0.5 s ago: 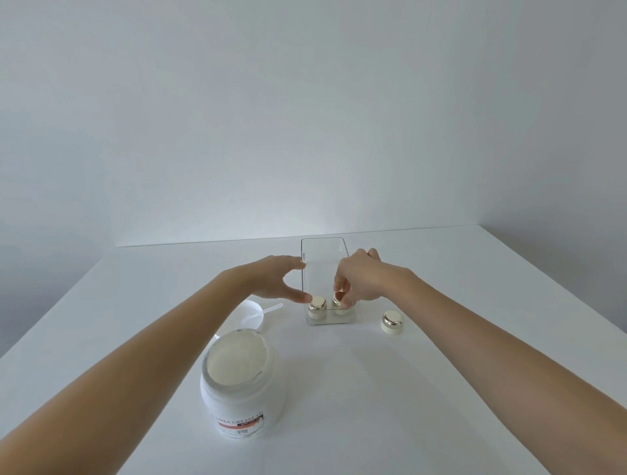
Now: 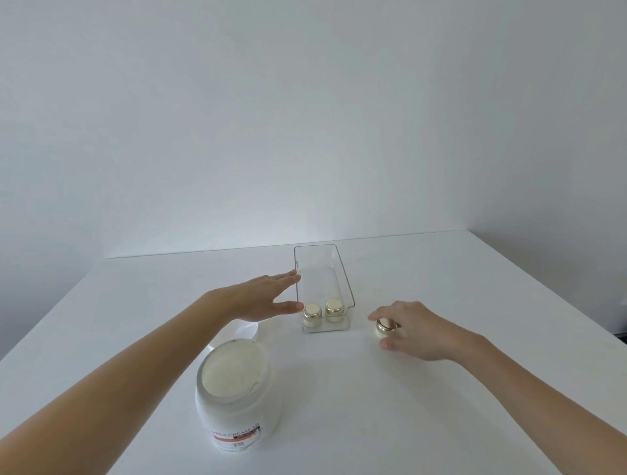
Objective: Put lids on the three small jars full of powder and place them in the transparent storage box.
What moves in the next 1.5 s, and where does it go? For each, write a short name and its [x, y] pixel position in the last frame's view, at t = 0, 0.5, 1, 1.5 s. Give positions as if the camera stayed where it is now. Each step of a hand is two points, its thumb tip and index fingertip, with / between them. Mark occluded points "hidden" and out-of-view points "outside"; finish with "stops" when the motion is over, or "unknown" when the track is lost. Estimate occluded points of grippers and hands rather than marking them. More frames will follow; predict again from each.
small jar with gold lid: [386, 328] [344, 270] [321, 293] [316, 295]
right hand: [379, 341]/[367, 317] [342, 275]/[347, 267] [317, 299]/[320, 285] [332, 283]/[321, 289]

